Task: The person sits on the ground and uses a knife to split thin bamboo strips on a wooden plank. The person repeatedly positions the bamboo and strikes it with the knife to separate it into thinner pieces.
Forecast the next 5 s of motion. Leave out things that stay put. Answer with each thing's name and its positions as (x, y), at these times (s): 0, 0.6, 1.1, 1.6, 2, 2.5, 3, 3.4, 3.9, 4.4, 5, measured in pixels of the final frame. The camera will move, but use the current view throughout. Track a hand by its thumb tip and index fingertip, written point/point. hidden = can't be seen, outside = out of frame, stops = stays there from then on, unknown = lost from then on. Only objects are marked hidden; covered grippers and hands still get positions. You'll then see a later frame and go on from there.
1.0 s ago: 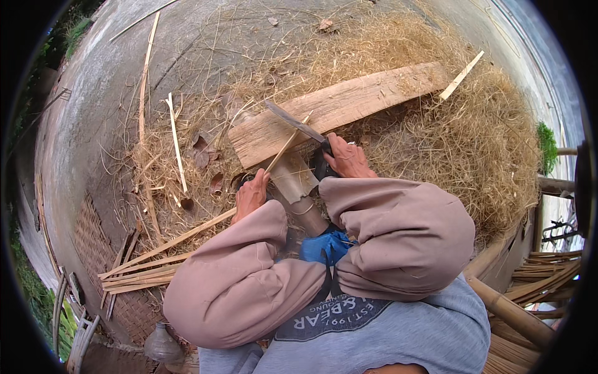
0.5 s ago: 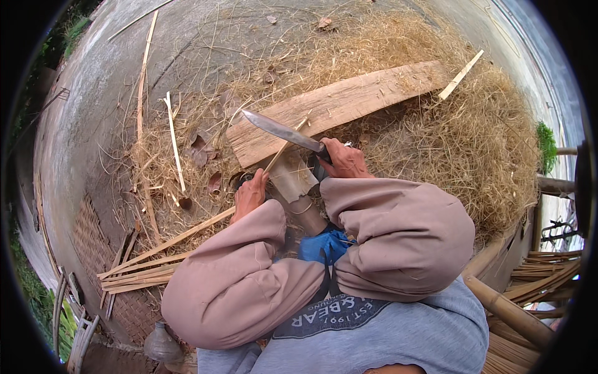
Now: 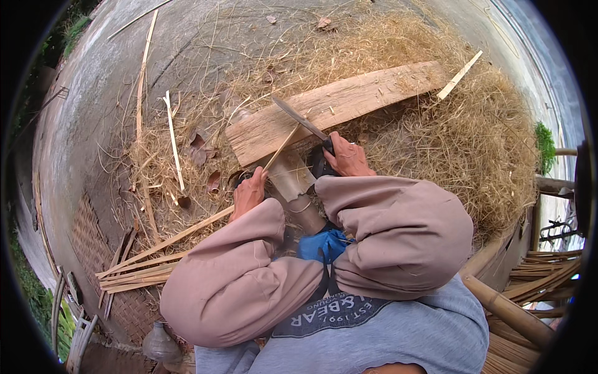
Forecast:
large knife with black handle: (304, 122) (299, 125) (308, 123) (314, 113) (324, 99) (316, 108) (298, 125) (300, 123) (294, 127) (319, 105) (309, 118)
right hand: (324, 155)/(330, 141) (323, 157)/(331, 145) (328, 155)/(336, 141) (325, 142)/(332, 137) (322, 136)/(329, 136) (323, 141)/(329, 135) (320, 152)/(323, 137) (321, 151)/(325, 139) (322, 154)/(328, 141) (322, 134)/(330, 135) (318, 142)/(325, 144)

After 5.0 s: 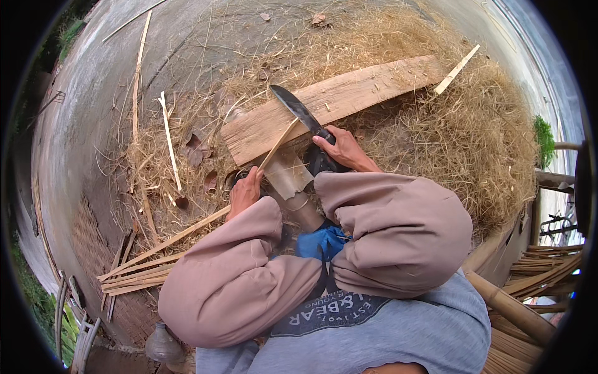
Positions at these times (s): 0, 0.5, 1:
large knife with black handle: (305, 114) (288, 122) (291, 119)
right hand: (314, 138)/(321, 140) (317, 150)/(319, 133) (315, 149)/(320, 133)

